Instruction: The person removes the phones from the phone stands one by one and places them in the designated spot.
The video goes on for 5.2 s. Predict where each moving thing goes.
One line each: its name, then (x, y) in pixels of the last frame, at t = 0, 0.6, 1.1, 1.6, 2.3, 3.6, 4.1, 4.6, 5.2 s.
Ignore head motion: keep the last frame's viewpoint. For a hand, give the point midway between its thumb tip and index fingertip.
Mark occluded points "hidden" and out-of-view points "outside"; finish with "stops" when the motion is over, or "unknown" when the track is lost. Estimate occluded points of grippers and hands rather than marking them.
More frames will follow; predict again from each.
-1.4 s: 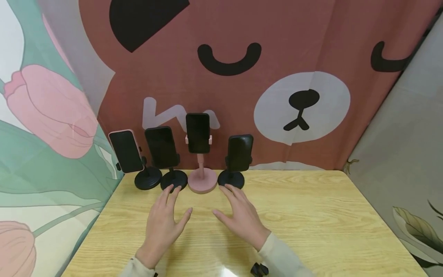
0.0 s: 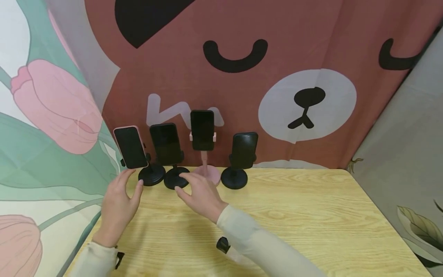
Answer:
phone in pink case: (131, 148) (131, 148) (131, 148) (131, 148) (131, 147) (121, 158) (121, 161) (131, 164) (153, 161)
black phone stand with round base: (151, 172) (151, 172) (151, 172) (151, 172) (145, 172) (143, 187) (147, 194) (157, 198) (174, 198)
left hand: (139, 176) (129, 169) (123, 161) (121, 159) (126, 157) (119, 170) (118, 174) (125, 180) (145, 179)
right hand: (178, 182) (165, 177) (152, 172) (145, 165) (145, 159) (142, 169) (144, 171) (153, 177) (174, 175)

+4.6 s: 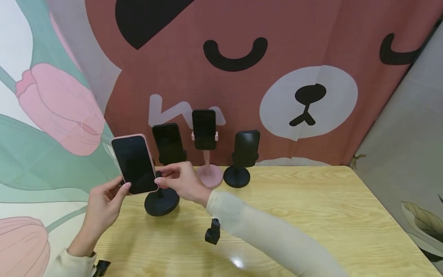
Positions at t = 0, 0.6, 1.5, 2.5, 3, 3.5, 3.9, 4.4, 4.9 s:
phone in pink case: (135, 165) (156, 161) (181, 166) (211, 169) (227, 171) (240, 175) (247, 176) (252, 181) (251, 185)
black phone stand with round base: (161, 198) (178, 197) (196, 201) (218, 205) (229, 206) (239, 207) (244, 207) (247, 210) (249, 212)
left hand: (129, 180) (149, 179) (174, 181) (205, 183) (221, 185) (235, 188) (238, 189) (243, 194) (245, 197)
right hand: (156, 177) (178, 174) (200, 180) (229, 184) (245, 185) (256, 189) (262, 190) (267, 194) (267, 198)

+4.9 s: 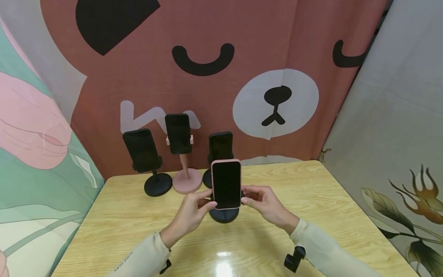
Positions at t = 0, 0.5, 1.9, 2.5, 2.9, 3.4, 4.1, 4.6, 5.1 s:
right hand: (241, 195) (242, 196) (243, 191) (233, 164) (216, 168) (212, 168) stops

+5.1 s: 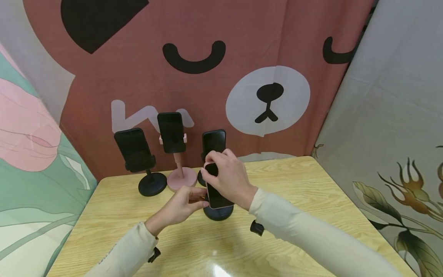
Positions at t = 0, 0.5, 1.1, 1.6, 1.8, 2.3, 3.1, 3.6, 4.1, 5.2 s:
left hand: (214, 198) (217, 201) (220, 205) (219, 205) (218, 205) (220, 206) (222, 204) (221, 202) (219, 202) (213, 198)
right hand: (206, 168) (208, 169) (209, 170) (209, 172) (208, 172) (211, 171) (210, 171) (211, 171) (213, 173) (212, 177)

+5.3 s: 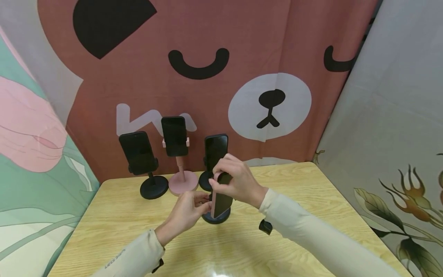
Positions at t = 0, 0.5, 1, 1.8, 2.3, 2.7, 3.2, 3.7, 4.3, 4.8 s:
phone in pink case: (223, 193) (225, 191) (236, 188) (253, 186) (258, 185) (260, 185) (261, 188) (262, 190) (265, 192) (267, 193)
black phone stand with round base: (214, 212) (213, 211) (215, 206) (217, 204) (218, 205) (216, 206) (209, 207) (196, 206) (184, 203) (172, 204)
left hand: (214, 201) (214, 201) (214, 198) (216, 196) (215, 195) (211, 193) (202, 195) (188, 195) (171, 192) (157, 192)
right hand: (214, 180) (215, 176) (227, 172) (245, 168) (250, 167) (252, 168) (252, 171) (253, 173) (256, 175) (259, 177)

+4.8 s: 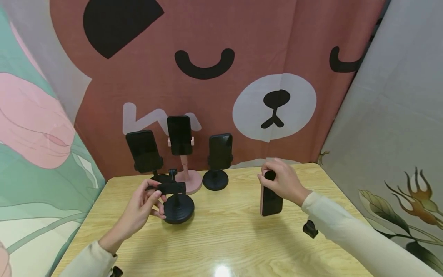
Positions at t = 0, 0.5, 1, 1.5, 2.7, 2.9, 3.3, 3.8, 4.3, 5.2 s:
phone in pink case: (271, 193) (273, 195) (276, 197) (277, 196) (278, 199) (279, 199) (282, 200) (287, 202) (296, 209) (310, 226)
black phone stand with round base: (176, 202) (165, 203) (153, 203) (139, 201) (122, 188) (123, 186) (126, 185) stops
left hand: (162, 190) (148, 192) (129, 191) (113, 189) (97, 174) stops
right hand: (263, 176) (264, 178) (266, 179) (268, 179) (269, 181) (270, 181) (271, 182) (276, 185) (283, 192) (297, 207)

